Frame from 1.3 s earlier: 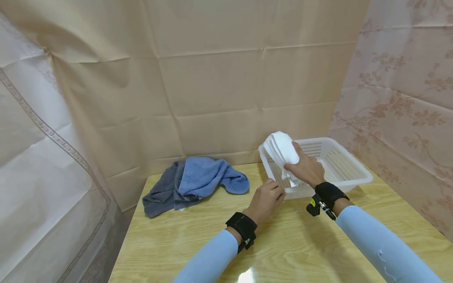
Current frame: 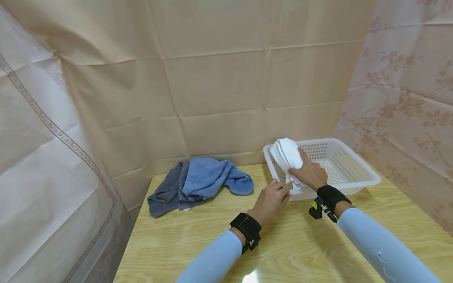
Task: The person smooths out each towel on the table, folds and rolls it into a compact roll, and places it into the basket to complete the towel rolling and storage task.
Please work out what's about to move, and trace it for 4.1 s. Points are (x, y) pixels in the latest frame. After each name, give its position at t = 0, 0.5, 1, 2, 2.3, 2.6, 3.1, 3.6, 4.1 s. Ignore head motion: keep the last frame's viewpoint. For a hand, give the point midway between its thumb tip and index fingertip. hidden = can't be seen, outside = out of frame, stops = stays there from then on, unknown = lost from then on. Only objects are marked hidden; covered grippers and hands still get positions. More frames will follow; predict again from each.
right hand: (295, 158) (294, 160) (294, 161) (291, 163) (290, 164) stops

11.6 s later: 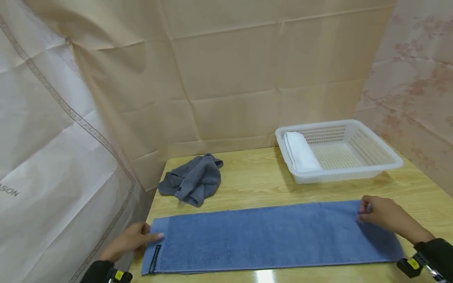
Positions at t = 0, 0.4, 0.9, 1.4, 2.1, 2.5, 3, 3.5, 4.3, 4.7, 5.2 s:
blue towel: (269, 237) (268, 238) (301, 229) (286, 236) (263, 228) (260, 233) (251, 229) (262, 211) (257, 205) stops
left hand: (158, 234) (167, 218) (233, 200) (237, 215) (204, 222) (212, 221) (214, 227) (256, 234) (250, 244) (248, 252) (247, 243)
right hand: (358, 216) (287, 220) (230, 219) (253, 200) (295, 198) (302, 206) (280, 218) (251, 180) (266, 226) (277, 248) (278, 232)

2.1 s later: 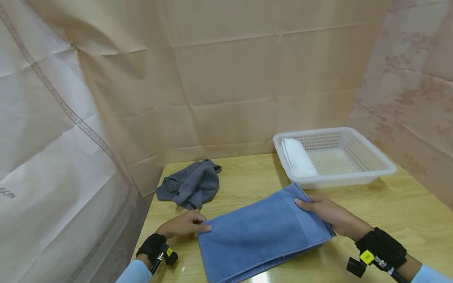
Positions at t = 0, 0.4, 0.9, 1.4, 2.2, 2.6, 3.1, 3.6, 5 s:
blue towel: (262, 233) (258, 238) (249, 233) (260, 215) (255, 209) (255, 210) (255, 207) (255, 206) (252, 202)
left hand: (202, 226) (210, 226) (212, 231) (254, 238) (248, 249) (246, 256) (245, 248) (244, 233) (241, 223)
right hand: (293, 202) (300, 210) (278, 222) (249, 184) (265, 230) (275, 253) (276, 236) (279, 235) (277, 221)

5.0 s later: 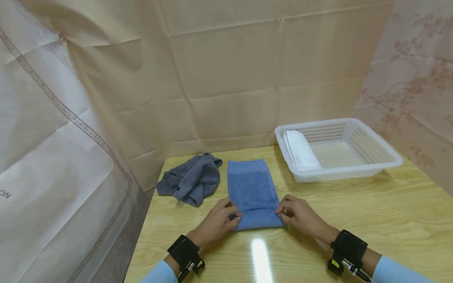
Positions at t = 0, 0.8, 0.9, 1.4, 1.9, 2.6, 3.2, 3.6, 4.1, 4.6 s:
left hand: (242, 219) (243, 223) (242, 221) (242, 212) (240, 212) (240, 215) (240, 209) (240, 211) (242, 210) (242, 207)
right hand: (278, 216) (274, 220) (274, 217) (274, 208) (274, 210) (274, 211) (271, 206) (273, 207) (270, 207) (271, 203)

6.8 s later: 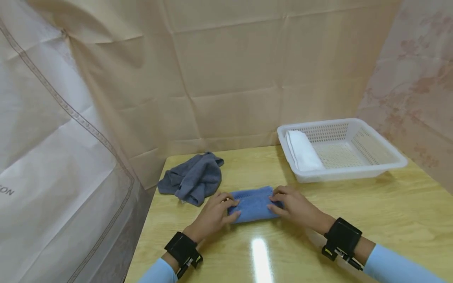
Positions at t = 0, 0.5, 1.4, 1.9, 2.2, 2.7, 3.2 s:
blue towel: (254, 205) (254, 206) (256, 218) (253, 215) (252, 213) (251, 208) (269, 159)
left hand: (241, 208) (240, 208) (246, 213) (249, 218) (244, 217) (241, 215) (254, 182)
right hand: (270, 203) (273, 204) (271, 204) (265, 212) (260, 210) (261, 207) (281, 164)

